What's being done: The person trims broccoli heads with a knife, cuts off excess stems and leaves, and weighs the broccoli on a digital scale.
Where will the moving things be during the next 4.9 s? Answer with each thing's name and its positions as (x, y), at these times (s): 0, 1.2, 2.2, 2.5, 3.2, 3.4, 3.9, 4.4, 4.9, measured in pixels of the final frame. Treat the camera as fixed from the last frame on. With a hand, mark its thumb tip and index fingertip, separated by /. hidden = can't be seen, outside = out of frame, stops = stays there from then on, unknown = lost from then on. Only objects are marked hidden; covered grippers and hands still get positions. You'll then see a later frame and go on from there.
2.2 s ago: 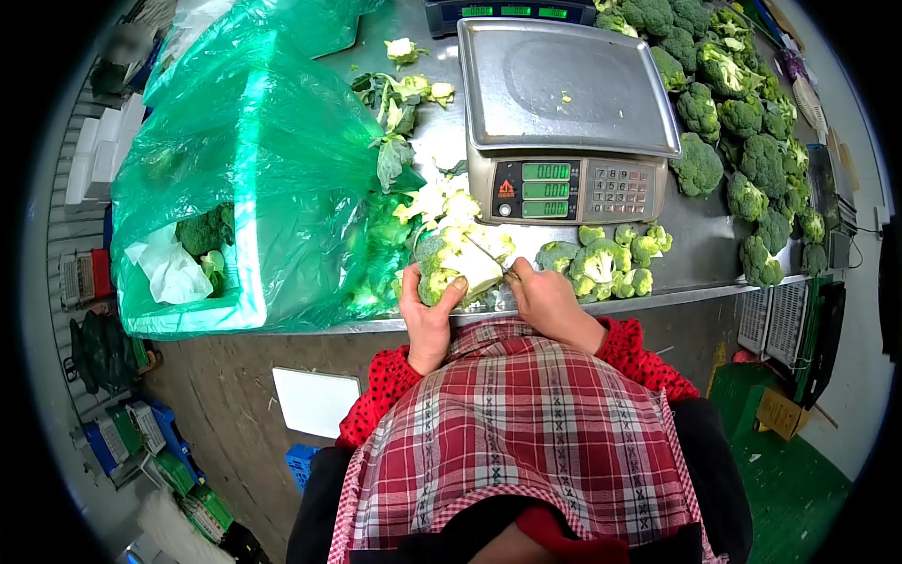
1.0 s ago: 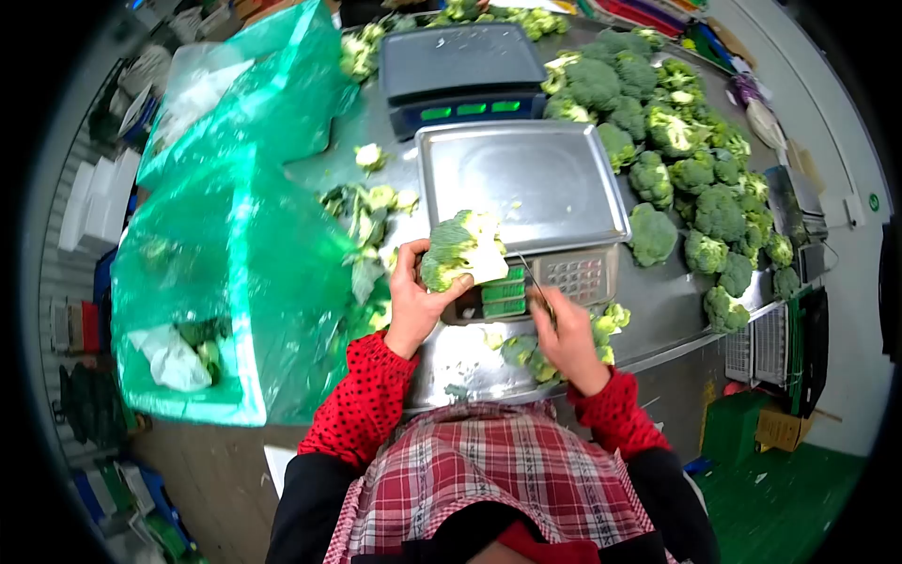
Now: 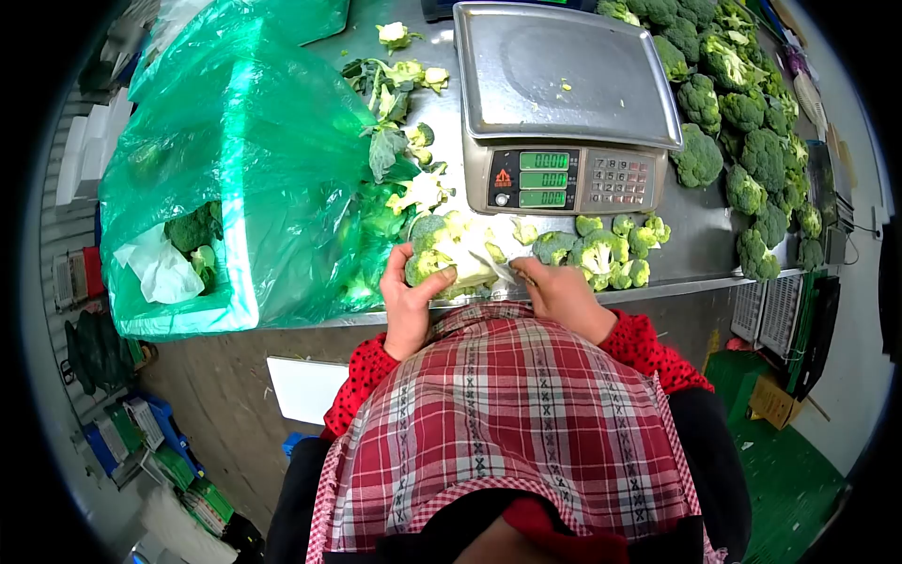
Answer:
curved knife: (509, 274) (516, 261) (575, 189) (504, 127) (303, 17) (260, 5) (337, 40) outside (591, 47)
small broccoli head: (454, 254) (450, 255) (532, 63) stops
green plastic box liner: (237, 190) (237, 190) (237, 190) (236, 193) (231, 156) (227, 162) (264, 191) (250, 199) (232, 188)
left hand: (452, 274)/(432, 247) (447, 282)/(426, 246) (217, 257)/(198, 242) (141, 195)/(133, 196) (107, 76)/(96, 76) (121, 72)/(107, 73) (155, 87)/(158, 92) (96, 139)/(104, 154) (213, 159)/(210, 166)
right hand: (526, 285)/(518, 263) (511, 281)/(516, 279) (553, 193)/(554, 176) (505, 184)/(506, 157) (271, 52)/(279, 55) (240, 36)/(255, 31) (316, 59)/(321, 60) outside (550, 74)/(575, 59)

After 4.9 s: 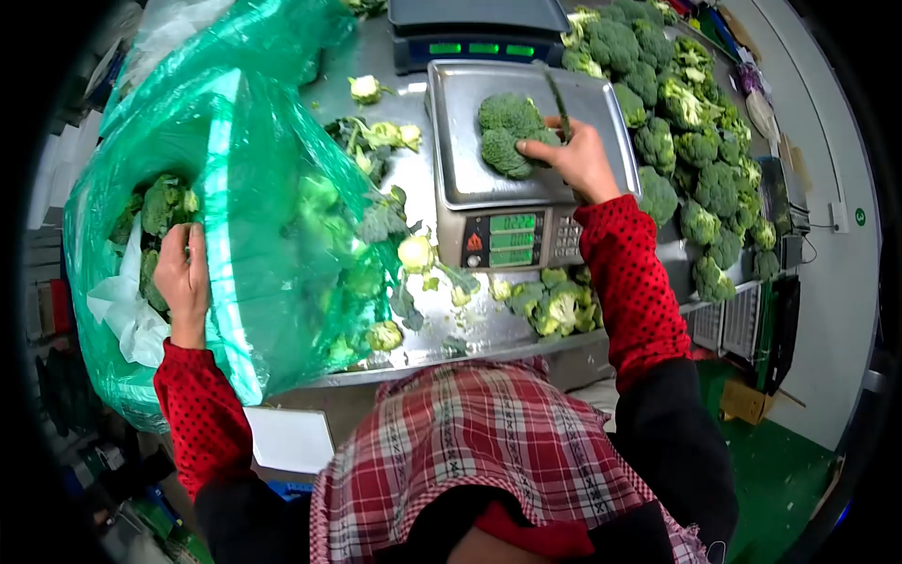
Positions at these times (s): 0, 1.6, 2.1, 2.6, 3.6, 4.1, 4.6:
curved knife: (562, 116) hidden hidden hidden (452, 294) (418, 192) (424, 320)
round broccoli head: hidden hidden hidden hidden (166, 226) (331, 246) (386, 318)
left hand: (197, 228)/(193, 234) (256, 142)/(257, 129) unknown
right hand: (523, 146)/(545, 125) (479, 273)/(490, 253) unknown

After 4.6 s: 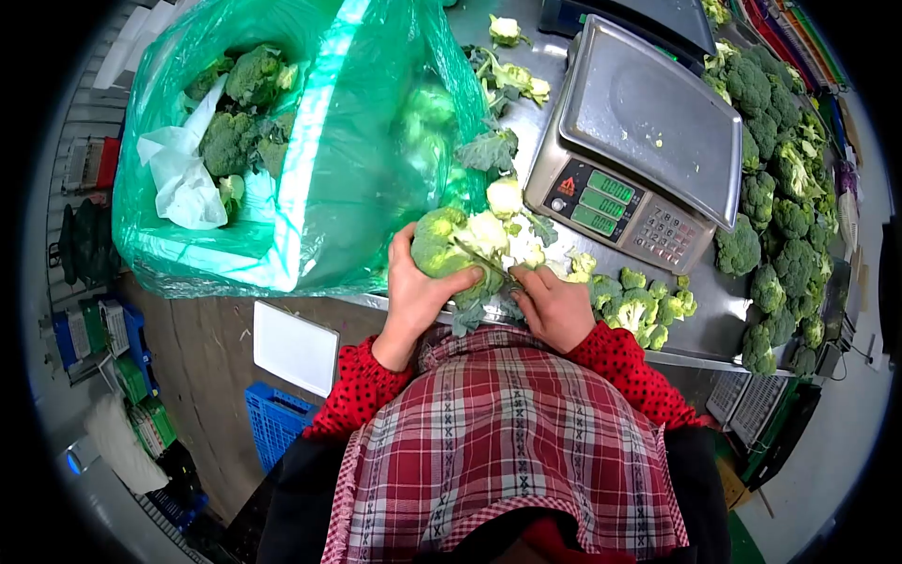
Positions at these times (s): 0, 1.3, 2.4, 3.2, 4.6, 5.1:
curved knife: (500, 271) (563, 264) (546, 229) (638, 308) (762, 312) (737, 268)
round broccoli head: (462, 254) (464, 268) (463, 266) (614, 205) (757, 261) hidden
left hand: (472, 271)/(420, 228) (459, 271)/(453, 231) (393, 272)/(444, 205) (531, 268)/(550, 253) (459, 197)/(470, 177) (317, 79)/(292, 46)
right hand: (521, 297)/(516, 271) (562, 286)/(571, 279) (525, 246)/(511, 240) (609, 315)/(623, 298) (787, 296)/(771, 284) (752, 241)/(735, 226)

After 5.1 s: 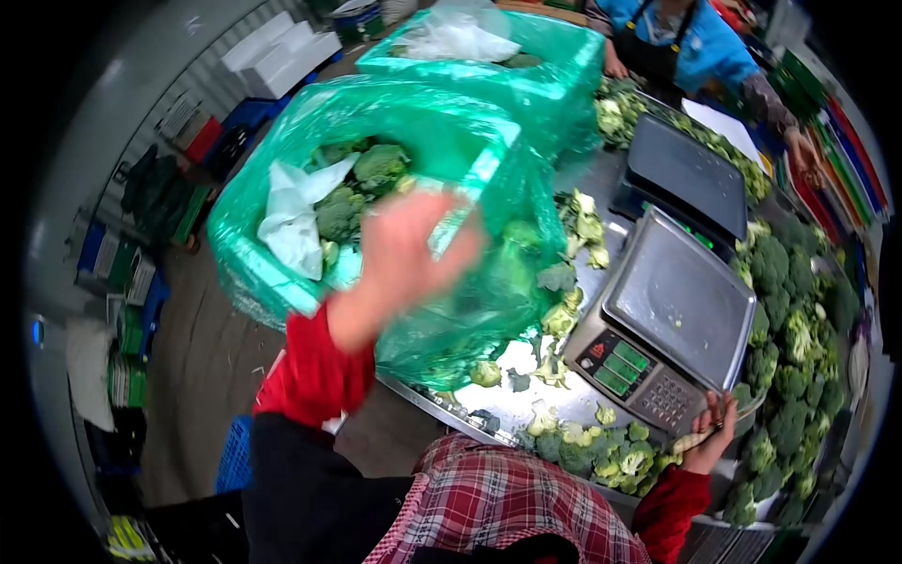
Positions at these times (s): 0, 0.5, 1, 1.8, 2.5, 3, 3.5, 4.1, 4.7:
curved knife: (722, 424) (620, 415) (590, 425) (561, 394) (558, 380) (556, 372) (589, 359) (687, 360) (734, 353)
broad broccoli head: (382, 166) (374, 159) (397, 179) (505, 385) (528, 374) (524, 371) (504, 367) (657, 315) (671, 300)
left hand: (471, 237)/(464, 207) (379, 172)/(368, 134) (386, 158)/(379, 147) (504, 382)/(472, 366) (530, 382)/(500, 342) (520, 375)/(500, 342) (458, 368)/(475, 342) (628, 268)/(625, 307) (596, 285)/(582, 276)
right hand: (737, 402)/(726, 390) (595, 426)/(594, 417) (565, 442)/(567, 432) (545, 393)/(560, 368) (555, 412)/(561, 402) (558, 392)/(560, 387) (567, 377)/(567, 370) (698, 331)/(672, 349) (705, 350)/(716, 342)

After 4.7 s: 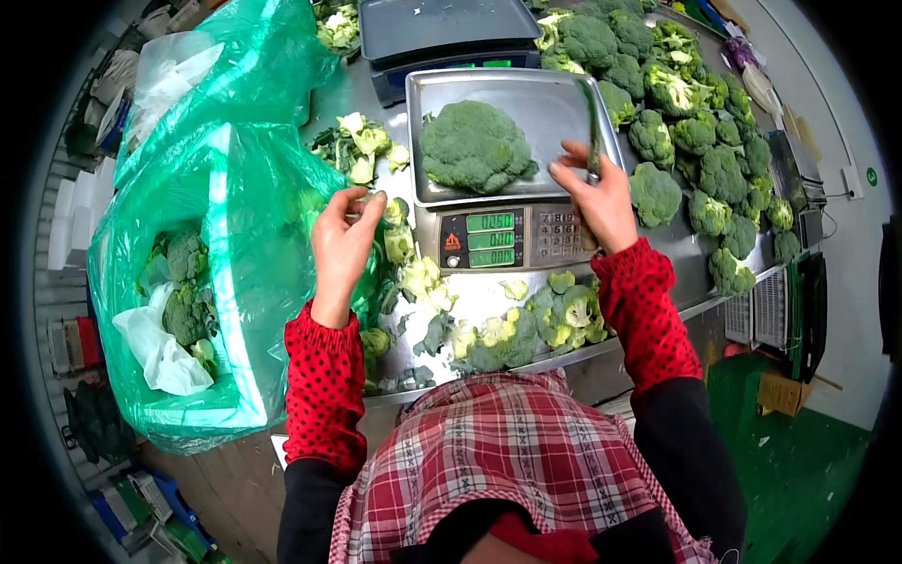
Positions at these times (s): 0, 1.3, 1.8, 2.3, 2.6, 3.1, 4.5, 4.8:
curved knife: (593, 148) (702, 263) (448, 248) (467, 274) (471, 278) (406, 316) (569, 215) (586, 217)
broad broccoli head: (475, 147) (671, 248) (682, 251) stops
thick-stemmed broccoli head: hidden (213, 318) (165, 272) (123, 270) (330, 288) (378, 320) (456, 145) (467, 146)
left hand: (380, 197)/(369, 197) (160, 284)/(143, 277) (204, 288)/(198, 269) (112, 283)/(98, 286) (321, 304)/(277, 251) (359, 324)/(334, 304) (474, 213)/(505, 187) (421, 314)/(415, 290)
right hand: (553, 169)/(566, 150) (689, 242)/(694, 235) (448, 291)/(455, 260) (467, 305)/(477, 276) (468, 281)/(461, 242) (440, 316)/(430, 307) (538, 244)/(534, 238) (556, 250)/(564, 227)

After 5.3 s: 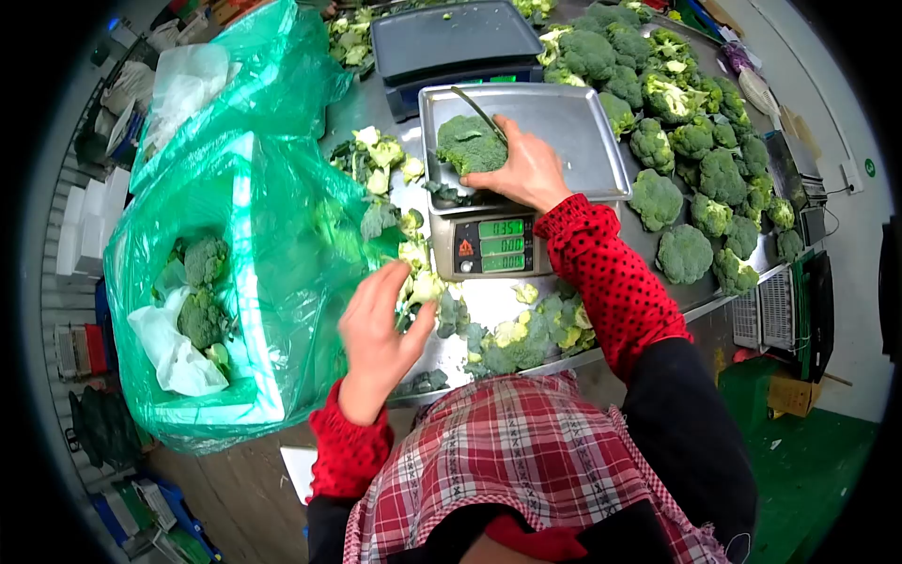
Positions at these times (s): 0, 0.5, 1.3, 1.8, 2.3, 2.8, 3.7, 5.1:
curved knife: (489, 123) (688, 178) (670, 176) (631, 219) (531, 239) (440, 266) hidden (521, 205)
thick-stemmed broccoli head: (472, 147) (661, 135) hidden hidden hidden hidden hidden hidden
leafy broccoli head: (203, 320) (203, 320) (211, 315) (200, 311) (208, 300) (188, 296) (403, 318) (434, 216)
left hand: (426, 303)/(406, 267) (504, 291)/(498, 265) (209, 317)/(193, 293) (208, 320)/(189, 293) (214, 320)/(181, 299) (208, 332)/(168, 309) (415, 362)/(399, 333) (382, 230)/(422, 226)
right hand: (469, 179)/(502, 119) (695, 144)/(677, 152) (650, 170)/(656, 158) (615, 223)/(620, 209) (525, 278)/(527, 253) (459, 282)/(449, 265) (454, 331)/(450, 322) (488, 233)/(497, 215)

